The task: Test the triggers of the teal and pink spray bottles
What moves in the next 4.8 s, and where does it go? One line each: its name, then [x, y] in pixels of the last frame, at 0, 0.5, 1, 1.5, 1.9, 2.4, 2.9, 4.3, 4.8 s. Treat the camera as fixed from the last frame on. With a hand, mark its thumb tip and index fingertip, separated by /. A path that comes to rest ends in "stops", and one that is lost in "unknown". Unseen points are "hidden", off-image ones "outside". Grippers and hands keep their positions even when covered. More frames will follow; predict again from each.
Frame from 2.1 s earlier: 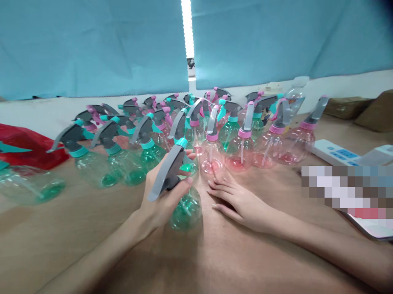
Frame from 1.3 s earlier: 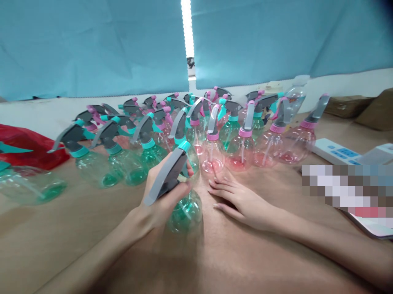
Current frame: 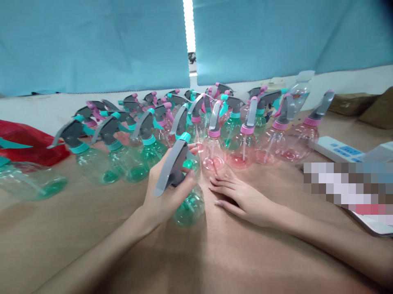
left hand: [193, 172]/[196, 149] [194, 172]/[196, 151] [189, 180]/[195, 169] [189, 176]/[194, 164] [191, 172]/[195, 150] [191, 171]/[194, 149] [191, 172]/[195, 150] [191, 177]/[193, 168] [193, 174]/[196, 158]

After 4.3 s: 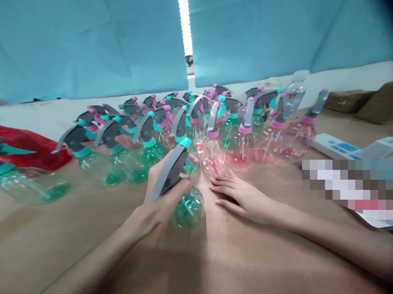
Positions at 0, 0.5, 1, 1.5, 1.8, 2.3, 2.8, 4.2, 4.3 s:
teal spray bottle with gray head: [184, 190] [186, 190] [185, 192] [185, 196] [164, 210] [45, 213] [65, 181] [62, 171] [62, 171]
teal spray bottle with gray head: [94, 159] [94, 159] [94, 159] [94, 159] [94, 159] [94, 159] [98, 170] [85, 246] [101, 271]
left hand: [191, 177]/[193, 168] [193, 174]/[196, 158] [198, 174]/[188, 146] [189, 195]/[178, 174] [163, 210]/[161, 194] [36, 209]/[35, 200] [53, 173]/[51, 167] [56, 244]/[30, 203] [89, 255]/[70, 209]
right hand: [218, 204]/[208, 190] [218, 204]/[208, 190] [218, 204]/[209, 193] [218, 194]/[208, 184] [182, 192]/[179, 183] [71, 194]/[83, 175] [75, 182]/[91, 160] [59, 281]/[81, 235] outside/[108, 263]

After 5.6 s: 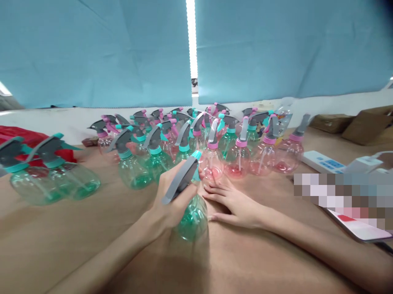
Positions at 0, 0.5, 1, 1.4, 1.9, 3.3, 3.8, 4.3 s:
right hand: [211, 224]/[202, 196] [212, 225]/[202, 196] [213, 222]/[203, 196] [213, 219]/[204, 196] stops

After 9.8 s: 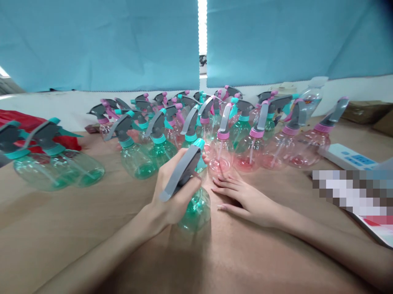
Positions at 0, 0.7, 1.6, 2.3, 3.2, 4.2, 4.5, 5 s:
left hand: [198, 177]/[198, 173] [197, 176]/[201, 164] [198, 174]/[203, 161] [198, 173]/[202, 162] [196, 175]/[200, 173] [198, 178]/[206, 167] [199, 178]/[200, 175] [203, 176]/[203, 168]

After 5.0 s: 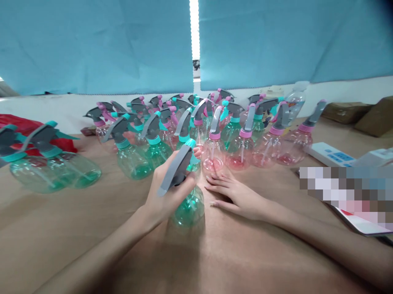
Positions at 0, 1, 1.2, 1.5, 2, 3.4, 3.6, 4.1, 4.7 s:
teal spray bottle with gray head: [184, 189] [163, 203] [123, 206] [84, 189] [97, 169] [98, 162] stops
teal spray bottle with gray head: [130, 152] [130, 152] [130, 152] [130, 152] [130, 152] [130, 157] [130, 158] [128, 161] [123, 188]
left hand: [194, 175]/[194, 167] [173, 201]/[168, 189] [130, 203]/[128, 196] [87, 185]/[87, 181] [101, 165]/[98, 157] [109, 170]/[89, 156] [107, 173]/[87, 159] [108, 173]/[88, 158] [102, 192]/[90, 167]
right hand: [213, 206]/[204, 188] [203, 199]/[201, 197] [176, 193]/[172, 184] [130, 174]/[136, 155] [118, 169]/[134, 149] [112, 174]/[130, 154] [112, 175]/[129, 154] [109, 180]/[126, 155] [112, 208]/[116, 178]

